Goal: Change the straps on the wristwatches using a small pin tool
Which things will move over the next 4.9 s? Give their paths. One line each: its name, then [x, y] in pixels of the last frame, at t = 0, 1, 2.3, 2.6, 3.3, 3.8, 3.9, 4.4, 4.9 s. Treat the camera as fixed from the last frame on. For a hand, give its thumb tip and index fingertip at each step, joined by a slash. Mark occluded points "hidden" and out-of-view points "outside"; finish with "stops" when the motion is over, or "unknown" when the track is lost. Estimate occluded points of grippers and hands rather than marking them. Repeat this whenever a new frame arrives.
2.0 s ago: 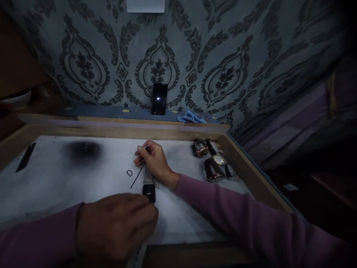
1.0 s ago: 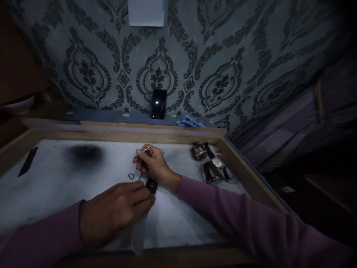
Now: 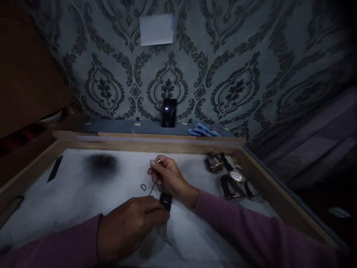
black smartwatch with grey strap: [166, 201] [169, 211] [166, 202] [164, 202] [156, 202] [161, 198] [162, 199] [145, 195] [145, 195]
small metal pin tool: [156, 163] [157, 163] [168, 172] [165, 172] [160, 173] [156, 176] [154, 176] [151, 177] [153, 172]
left hand: [154, 218]/[171, 224] [170, 235]/[174, 206] [169, 224]/[173, 198] [170, 224]/[171, 200] [144, 175]/[145, 176] [140, 173]/[141, 178] [140, 173]/[141, 177] [129, 173]/[141, 173] [123, 179]/[141, 180]
right hand: [149, 160]/[155, 165] [150, 160]/[155, 166] [165, 170]/[168, 173] [164, 170]/[169, 174] [156, 173]/[162, 175] [148, 173]/[155, 178] [146, 175]/[152, 179] [148, 178]/[146, 178] [151, 172]/[150, 176]

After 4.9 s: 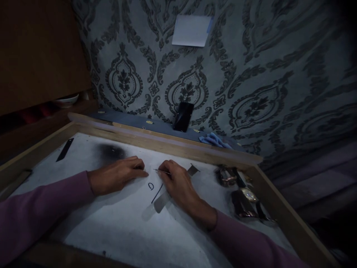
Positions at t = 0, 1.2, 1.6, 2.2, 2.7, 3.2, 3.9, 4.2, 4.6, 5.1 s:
small metal pin tool: [163, 172] [154, 175] [153, 175] [152, 175] [150, 175] [150, 174] stops
left hand: [133, 172]/[151, 177] [134, 169]/[149, 173] [130, 170]/[147, 175] [135, 172]/[144, 177] [137, 173]/[144, 180] unknown
right hand: [161, 172]/[159, 175] [154, 175]/[151, 179] stops

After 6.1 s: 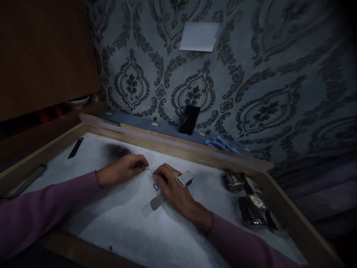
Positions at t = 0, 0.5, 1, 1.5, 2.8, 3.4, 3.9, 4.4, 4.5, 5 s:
black smartwatch with grey strap: [164, 195] [164, 195] [178, 202] [195, 209] [193, 197] [185, 198] stops
small metal pin tool: [153, 173] [167, 168] [179, 168] [187, 177] [211, 164] [210, 195] [204, 192] [207, 198] [207, 198] [203, 201]
left hand: [143, 169]/[149, 169] [156, 187]/[169, 183] [175, 197]/[181, 195] [182, 238]/[186, 253] [192, 234]/[194, 200] [191, 240]/[193, 195] [194, 238]/[197, 193] [187, 234]/[193, 194] [185, 233]/[192, 195] [186, 231]/[190, 195]
right hand: [156, 175]/[155, 180] [163, 166]/[164, 171] [173, 165]/[173, 170] [183, 172]/[183, 176] [209, 162]/[207, 164] [209, 196]/[208, 195] [206, 191]/[206, 189] [209, 197]/[209, 196] [208, 196]/[207, 195] [199, 201]/[201, 199]

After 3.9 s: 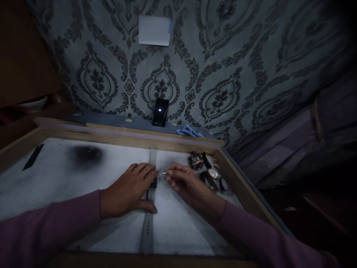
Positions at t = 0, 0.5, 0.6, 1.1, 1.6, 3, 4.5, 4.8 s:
black smartwatch with grey strap: [153, 183] [152, 182] [152, 182] [152, 183] [152, 181] [147, 178] stops
small metal pin tool: [166, 173] [169, 177] [168, 177] [163, 180] [160, 174] [169, 181] stops
left hand: [160, 213]/[163, 175] [156, 212]/[161, 177] [155, 212]/[160, 178] [156, 210]/[159, 179] [157, 209]/[160, 179] [153, 206]/[156, 175] [144, 195]/[164, 193] [140, 194]/[163, 193]
right hand: [166, 171]/[169, 170] [169, 176]/[171, 175] [168, 175]/[170, 175] [158, 181]/[163, 179] [162, 174]/[162, 176] [165, 178]/[168, 185] [162, 178]/[165, 183] [162, 178]/[165, 183]

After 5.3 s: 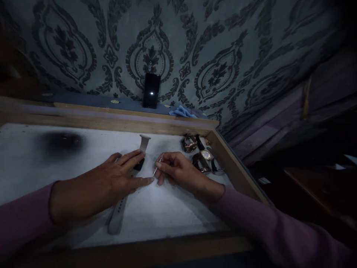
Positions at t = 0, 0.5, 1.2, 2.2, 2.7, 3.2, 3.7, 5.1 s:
right hand: [152, 163]/[157, 168] [152, 164]/[156, 170] [152, 167]/[156, 173] [152, 169]/[156, 176] [152, 166]/[156, 173] stops

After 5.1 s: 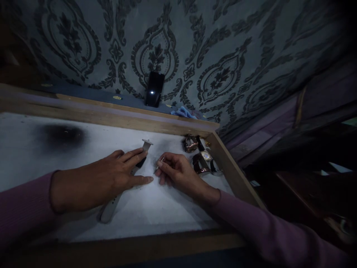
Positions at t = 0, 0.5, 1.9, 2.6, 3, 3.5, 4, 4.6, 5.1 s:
small metal pin tool: [159, 165] [159, 166] [156, 177] [156, 174] [155, 175] [154, 178] [157, 172] [160, 164] [157, 166]
left hand: [128, 178]/[156, 179] [128, 179]/[156, 178] [123, 177]/[154, 186] [130, 185]/[149, 164] [138, 191]/[150, 159] [139, 191]/[150, 160] [139, 180]/[152, 159] [137, 182]/[154, 158] [138, 186]/[150, 159]
right hand: [153, 161]/[159, 170] [152, 162]/[158, 170] [155, 177]/[154, 182] [153, 171]/[157, 180] [153, 174]/[156, 182] [152, 179]/[155, 187] [152, 170]/[156, 175] [158, 162]/[160, 170] [157, 167]/[158, 175]

